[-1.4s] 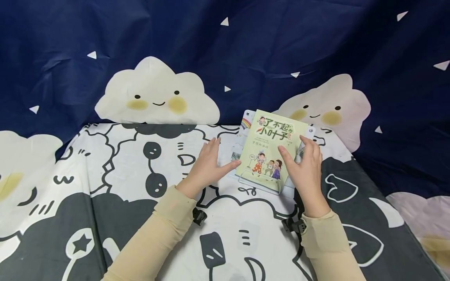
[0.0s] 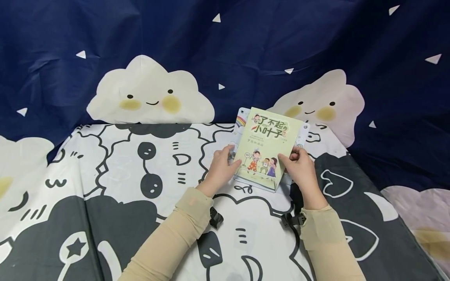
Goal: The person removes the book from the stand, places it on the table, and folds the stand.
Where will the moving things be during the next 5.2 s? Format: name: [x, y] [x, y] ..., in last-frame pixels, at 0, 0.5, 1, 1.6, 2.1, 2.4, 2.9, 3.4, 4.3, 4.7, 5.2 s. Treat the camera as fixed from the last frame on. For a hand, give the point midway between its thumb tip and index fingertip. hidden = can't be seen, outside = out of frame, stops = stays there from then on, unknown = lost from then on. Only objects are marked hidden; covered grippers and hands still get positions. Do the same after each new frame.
green children's book: [267, 148] [267, 149] [268, 140] [267, 137] [255, 143] [247, 146] [234, 152] [227, 157] [208, 163] [201, 161] [187, 159]
left hand: [243, 152] [246, 155] [246, 150] [241, 142] [231, 146] [225, 151] [215, 159] [208, 164] [193, 166] [184, 162] [172, 161]
right hand: [291, 151] [290, 152] [292, 146] [291, 144] [280, 145] [274, 147] [262, 151] [254, 155] [240, 165] [232, 163] [218, 162]

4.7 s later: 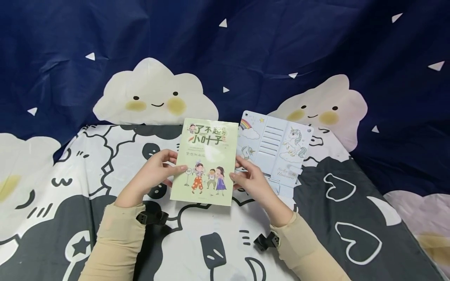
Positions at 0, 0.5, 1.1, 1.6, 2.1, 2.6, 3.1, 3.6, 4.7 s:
green children's book: [206, 162] [192, 160] [178, 160] [172, 164] [170, 166] [169, 171] [167, 171] stops
left hand: [189, 163] [177, 162] [166, 162] [160, 164] [158, 166] [156, 171] [155, 173] [153, 173] [154, 156]
right hand: [237, 164] [222, 163] [209, 166] [202, 171] [199, 173] [196, 177] [194, 179] [192, 182] [194, 178]

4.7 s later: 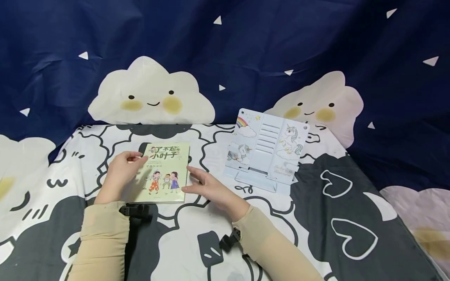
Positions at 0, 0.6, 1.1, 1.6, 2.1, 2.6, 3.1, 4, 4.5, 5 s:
left hand: [150, 156] [167, 146] [182, 141] [204, 144] [218, 149] [229, 153] [243, 163] [256, 178] [261, 179] [255, 174]
right hand: [191, 177] [207, 168] [229, 159] [255, 147] [278, 140] [295, 137] [308, 139] [308, 143] [302, 146] [296, 151]

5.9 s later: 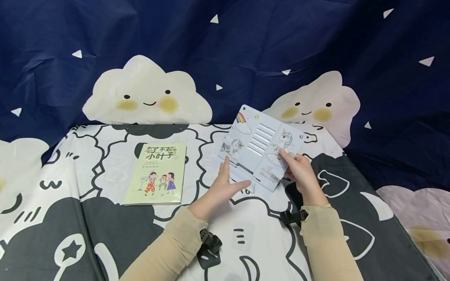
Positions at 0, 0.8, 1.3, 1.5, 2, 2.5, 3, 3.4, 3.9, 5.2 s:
light blue unicorn book stand: [259, 151] [256, 152] [255, 153] [255, 153] [255, 153] [254, 153] [253, 153] [252, 152] [250, 151] [248, 151]
right hand: [286, 155] [276, 156] [271, 158] [271, 158] [270, 158] [269, 160] [267, 162] [266, 163] [262, 167] [268, 159]

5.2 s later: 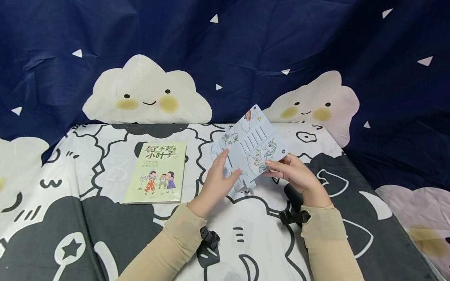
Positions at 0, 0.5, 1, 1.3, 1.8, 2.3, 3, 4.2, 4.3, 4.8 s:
light blue unicorn book stand: [247, 150] [245, 148] [238, 147] [231, 146] [230, 146] [229, 147] [228, 149] [228, 150] [228, 150] [232, 146]
left hand: [239, 159] [241, 159] [244, 156] [244, 155] [242, 153] [241, 152] [238, 151] [236, 151] [237, 151] [248, 159]
right hand: [268, 158] [265, 158] [251, 162] [248, 164] [252, 156] [270, 143] [264, 150] [252, 165] [252, 163] [253, 155]

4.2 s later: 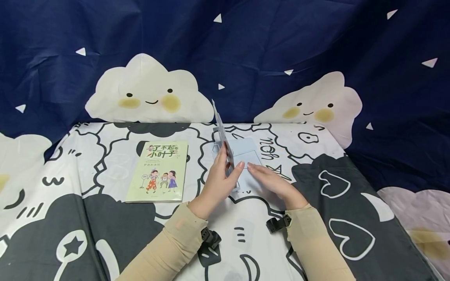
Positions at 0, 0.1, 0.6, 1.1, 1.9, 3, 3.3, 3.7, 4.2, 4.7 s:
light blue unicorn book stand: [230, 150] [230, 150] [234, 146] [245, 147] [250, 150] [253, 156] [253, 159] [252, 161] stops
left hand: [238, 151] [239, 151] [250, 160] [257, 169] [257, 177] [253, 182] [253, 186] [251, 185] unknown
right hand: [254, 165] [254, 163] [255, 155] [271, 143] [286, 142] [293, 157] [291, 163] [288, 173] [288, 180] [287, 181]

